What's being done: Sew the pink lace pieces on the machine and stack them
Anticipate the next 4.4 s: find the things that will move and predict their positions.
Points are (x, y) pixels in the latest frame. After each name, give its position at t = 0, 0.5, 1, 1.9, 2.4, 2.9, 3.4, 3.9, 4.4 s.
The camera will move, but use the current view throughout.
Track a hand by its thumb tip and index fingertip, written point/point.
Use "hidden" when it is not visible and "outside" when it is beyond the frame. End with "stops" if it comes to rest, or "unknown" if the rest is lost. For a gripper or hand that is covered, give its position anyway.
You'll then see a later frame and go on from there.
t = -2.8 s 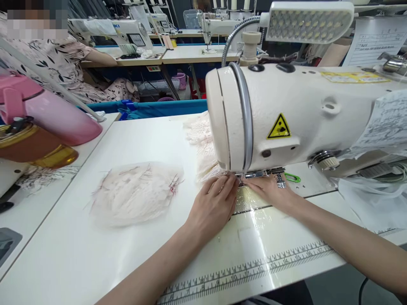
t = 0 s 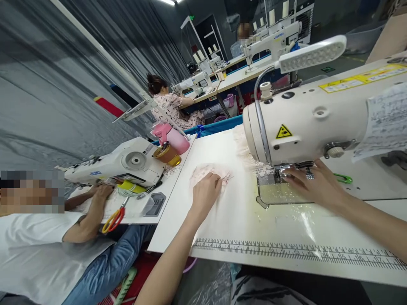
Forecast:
pink lace piece: (211, 176) (197, 177) (266, 222) (272, 196) (274, 196) (274, 196) (270, 192) (271, 186) (275, 186)
left hand: (218, 181)/(220, 183) (182, 163)/(186, 163) (259, 181)/(257, 190) (283, 197)/(280, 178) (284, 195)/(280, 177) (283, 194)/(281, 177) (281, 225)/(283, 219) (267, 214)/(278, 209) (268, 204)/(277, 202)
right hand: (288, 177)/(285, 171) (290, 175)/(286, 174) (292, 171)/(294, 175) (293, 174)/(284, 173) unknown

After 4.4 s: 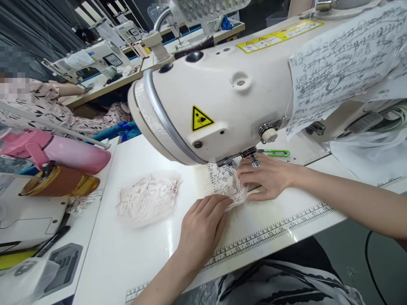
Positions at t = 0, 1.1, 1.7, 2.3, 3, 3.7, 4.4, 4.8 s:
pink lace piece: (226, 186) (221, 186) (222, 181) (218, 180) (217, 178) (218, 176) (214, 175) (212, 173)
left hand: (225, 208)/(233, 201) (227, 196)/(233, 194) (230, 196)/(236, 189) (226, 195)/(230, 192) (220, 190)/(227, 183) (229, 188)/(234, 175) (226, 188)/(233, 181) (220, 188)/(227, 178)
right hand: (247, 195)/(249, 187) (241, 190)/(239, 190) (241, 180)/(240, 183) (238, 184)/(234, 189) (239, 177)/(232, 183) (242, 168)/(240, 176) (244, 167)/(235, 171) (234, 176)/(229, 179)

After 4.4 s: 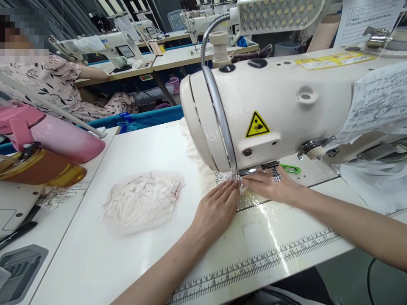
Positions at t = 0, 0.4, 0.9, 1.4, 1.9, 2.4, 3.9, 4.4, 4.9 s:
pink lace piece: (224, 182) (223, 180) (221, 180) (222, 181) (225, 182) (225, 182) (217, 177) stops
left hand: (236, 198)/(243, 191) (229, 198)/(238, 187) (224, 201)/(237, 184) (233, 198)/(238, 182) (235, 199)/(241, 182) (236, 198)/(244, 182) (231, 193)/(236, 181) (237, 195)/(238, 180) (238, 195)/(237, 180)
right hand: (258, 178)/(246, 181) (245, 186)/(239, 189) (245, 192)/(241, 197) (250, 188)/(243, 194) (254, 183)/(246, 186) unknown

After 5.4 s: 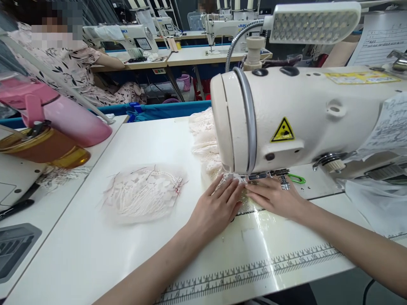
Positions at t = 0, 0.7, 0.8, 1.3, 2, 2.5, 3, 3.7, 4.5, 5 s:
pink lace piece: (144, 193) (144, 193) (144, 193) (144, 193) (124, 188) (253, 225) (239, 212) (235, 200) (234, 202) (234, 192)
left hand: (243, 202)/(245, 186) (240, 195)/(241, 182) (240, 196)/(241, 181) (240, 198)/(240, 181) (101, 183)/(141, 174) (266, 235)/(265, 211) (251, 209)/(249, 187) (244, 199)/(244, 182) (238, 252)/(238, 219) (228, 200)/(236, 200)
right hand: (251, 194)/(248, 186) (247, 195)/(244, 181) (247, 195)/(244, 180) (258, 184)/(252, 181) (257, 187)/(253, 179) (268, 189)/(256, 191) (262, 190)/(255, 193) (261, 187)/(250, 188) (265, 185)/(253, 190) (255, 195)/(249, 198)

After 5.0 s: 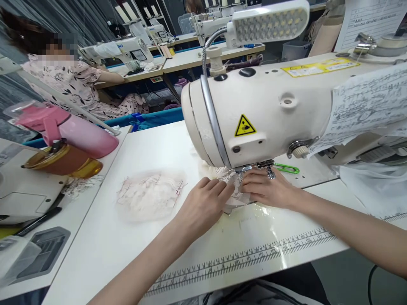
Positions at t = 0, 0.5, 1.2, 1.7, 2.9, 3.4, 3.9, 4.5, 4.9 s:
pink lace piece: (228, 186) (227, 185) (226, 183) (224, 182) (218, 176) (219, 175) (219, 175) (220, 177) (222, 177)
left hand: (222, 194)/(230, 193) (231, 198)/(241, 184) (229, 198)/(240, 181) (234, 196)/(242, 180) (228, 195)/(235, 179) (234, 196)/(238, 179) (234, 196)/(239, 179) (225, 194)/(236, 190) (223, 195)/(234, 190)
right hand: (248, 188)/(243, 191) (249, 186)/(240, 192) (249, 185)/(243, 191) (250, 183)/(245, 185) (245, 188)/(238, 189) (249, 183)/(241, 183) (249, 180)/(244, 178) (251, 180)/(241, 180) (248, 185)/(239, 186)

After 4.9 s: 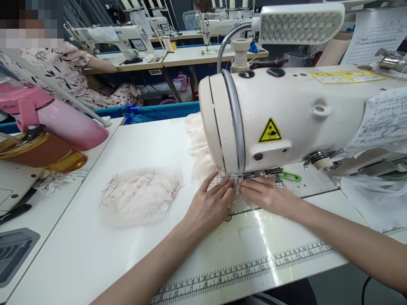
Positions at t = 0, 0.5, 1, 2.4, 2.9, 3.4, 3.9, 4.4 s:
pink lace piece: (224, 181) (228, 188) (229, 188) (227, 192) (228, 192) (227, 189) (222, 184) (219, 180)
left hand: (223, 201)/(235, 196) (231, 204)/(234, 207) (234, 208)/(236, 214) (228, 209)/(239, 186) (234, 206)/(240, 184) (236, 207)/(241, 183) (235, 205)/(244, 199) (231, 198)/(236, 194)
right hand: (250, 191)/(240, 192) (248, 200)/(242, 201) (245, 211)/(245, 208) (247, 206)/(242, 211) (255, 195)/(249, 203) (254, 190)/(251, 195) (255, 188)/(251, 192) (248, 193)/(239, 197)

